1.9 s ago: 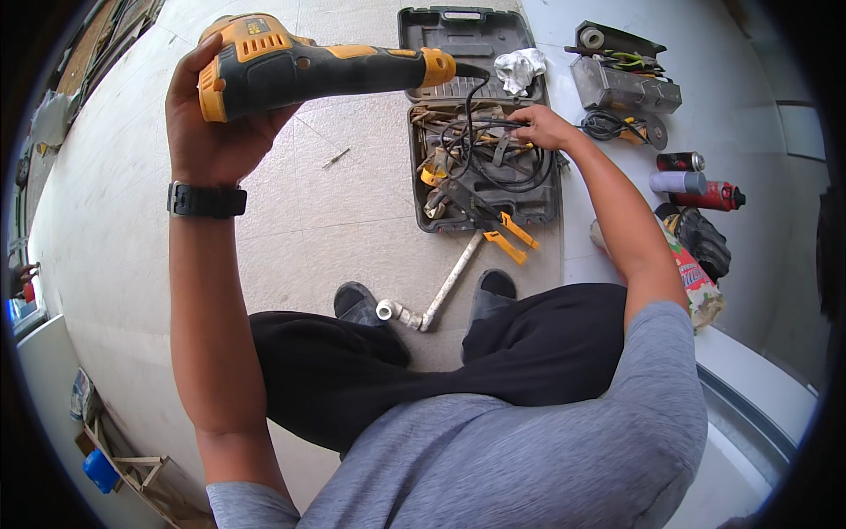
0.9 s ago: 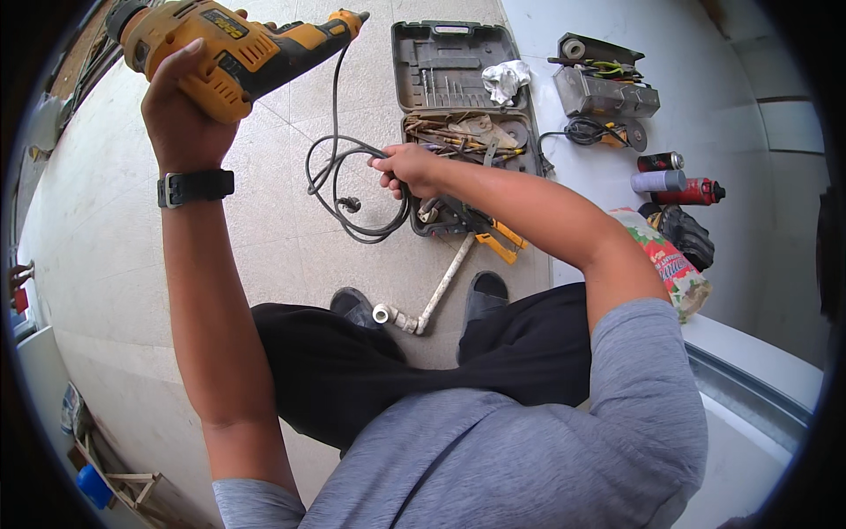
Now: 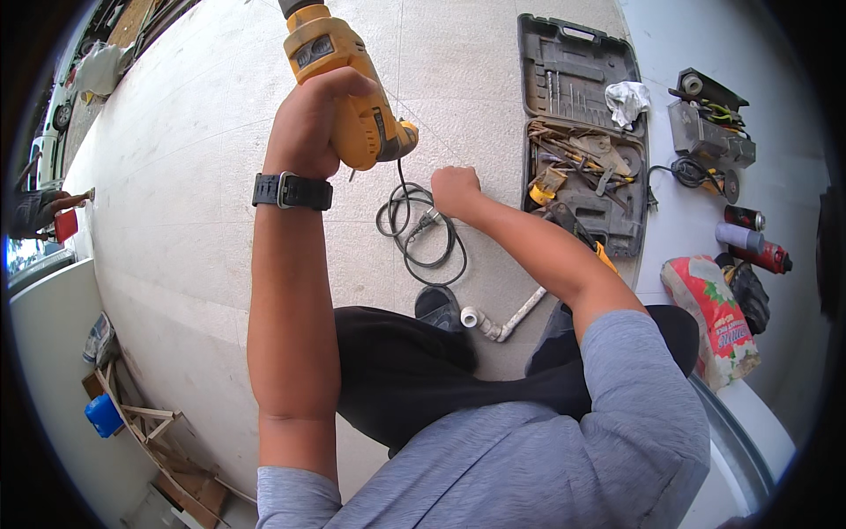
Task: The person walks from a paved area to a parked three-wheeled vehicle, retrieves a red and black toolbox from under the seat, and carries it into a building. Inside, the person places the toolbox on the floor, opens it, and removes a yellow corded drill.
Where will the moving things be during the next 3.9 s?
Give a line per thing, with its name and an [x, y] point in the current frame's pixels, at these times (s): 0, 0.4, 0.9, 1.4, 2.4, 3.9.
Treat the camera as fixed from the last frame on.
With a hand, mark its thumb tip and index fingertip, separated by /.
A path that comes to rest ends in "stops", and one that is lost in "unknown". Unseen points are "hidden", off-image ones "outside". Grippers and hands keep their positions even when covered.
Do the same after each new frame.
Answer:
yellow corded drill: [346, 86] [335, 97] [351, 92] [378, 97] [362, 113] [348, 112]
left hand: [367, 81]/[358, 68] [347, 85]/[340, 76] [360, 75]/[350, 70] [397, 78]/[374, 70] [378, 85]/[354, 80] [363, 86]/[332, 85]
right hand: [441, 195]/[441, 192] [337, 178]/[337, 171] [416, 258]/[416, 249] [580, 182]/[579, 173] [592, 162]/[598, 156] [601, 155]/[597, 142]

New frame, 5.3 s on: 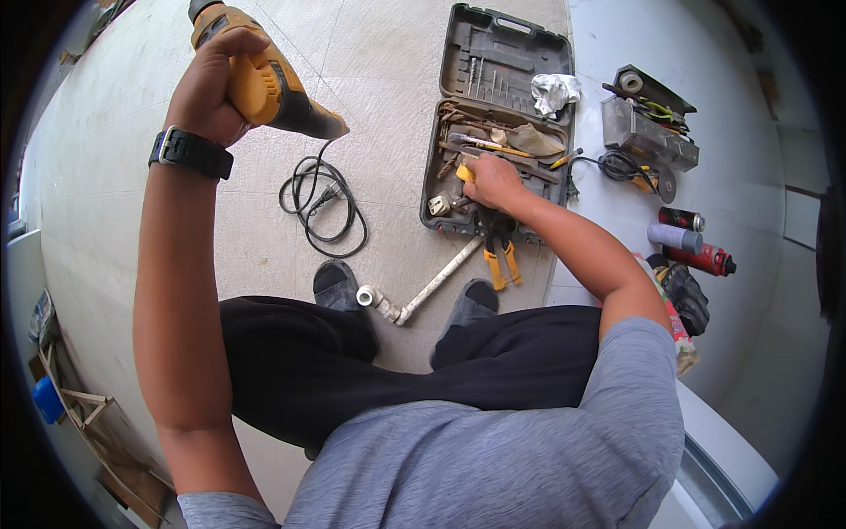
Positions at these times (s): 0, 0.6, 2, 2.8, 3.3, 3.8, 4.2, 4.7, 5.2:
yellow corded drill: [258, 73] [258, 72] [244, 81] [251, 81] [252, 78] [254, 75] [235, 81] stops
round yellow plastic piece: [465, 172] [443, 179] stops
crumpled beige rag: [531, 140] [531, 140] [531, 140] [531, 140] [508, 136] [505, 135] [521, 143] stops
left hand: [269, 38]/[257, 43] [268, 41]/[256, 47] [257, 54]/[245, 55] [265, 53]/[251, 52] [264, 53]/[257, 48] [265, 51]/[261, 47] [247, 54]/[243, 52] stops
right hand: [469, 184]/[471, 174] [452, 190]/[455, 184] [498, 144]/[494, 128] [537, 132]/[541, 130] [505, 147]/[508, 138] [511, 132]/[507, 127] [544, 163]/[548, 150] [560, 131]/[560, 135] [540, 149]/[541, 143]

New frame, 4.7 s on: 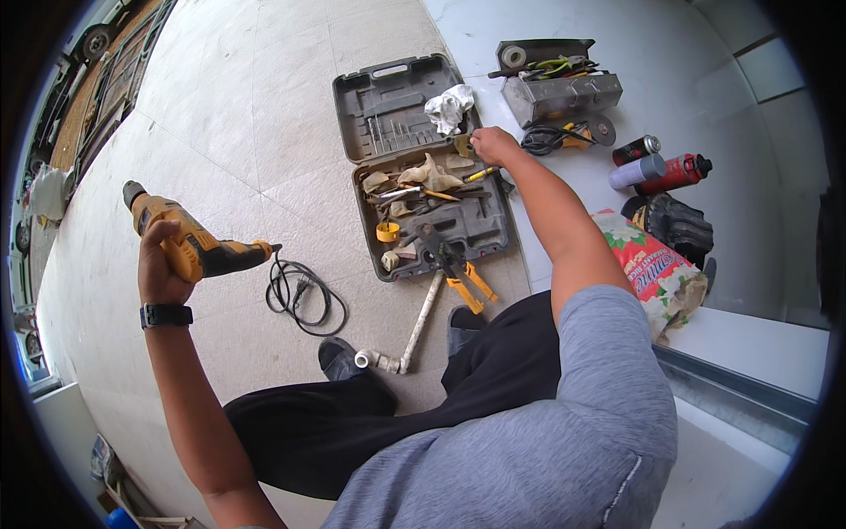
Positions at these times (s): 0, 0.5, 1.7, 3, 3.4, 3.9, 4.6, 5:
yellow corded drill: [180, 238] [182, 237] [192, 228] [196, 225] [200, 224] [200, 225] [181, 240] [193, 226]
left hand: [176, 222]/[178, 212] [177, 219]/[180, 211] [187, 204]/[187, 196] [194, 195]/[196, 191] [200, 193]/[202, 189] [201, 194]/[201, 190] [181, 214]/[180, 210] [199, 200]/[194, 193]
right hand: [469, 140]/[474, 143] [457, 167]/[459, 160] [488, 167]/[500, 158] [466, 193]/[463, 171] [471, 191]/[473, 176] [462, 187]/[465, 178] [416, 190]/[416, 185] [439, 167]/[443, 163]

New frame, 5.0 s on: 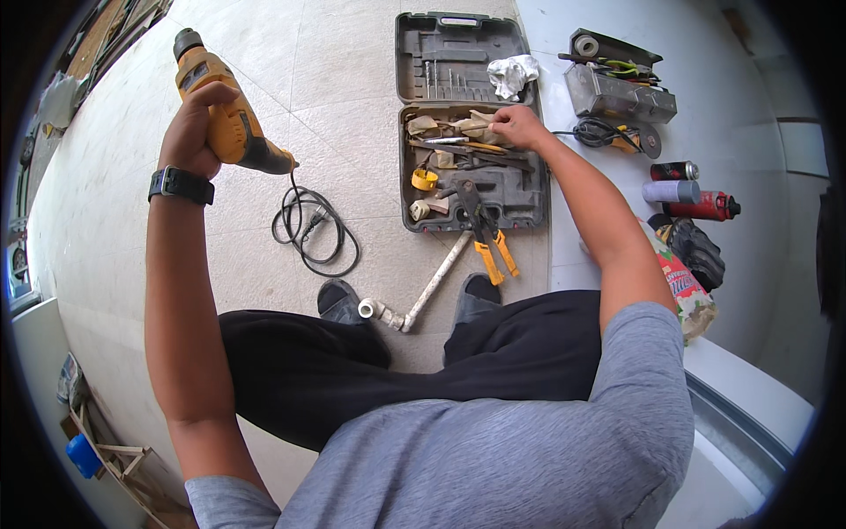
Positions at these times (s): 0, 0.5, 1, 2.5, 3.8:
yellow corded drill: [227, 112] [286, 91] [349, 162] [348, 187] [348, 187]
white PVC pipe with elbow fittings: [423, 298] [423, 298] [423, 298] [426, 275] [393, 229]
left hand: [236, 91]/[228, 87] [304, 118]/[285, 104] [349, 176]/[324, 160] [364, 278]/[364, 266] [316, 201]/[325, 172]
right hand: [491, 129]/[494, 126] [519, 135]/[520, 132] [529, 136]/[528, 133] [504, 126]/[514, 122] [354, 180]/[339, 175]

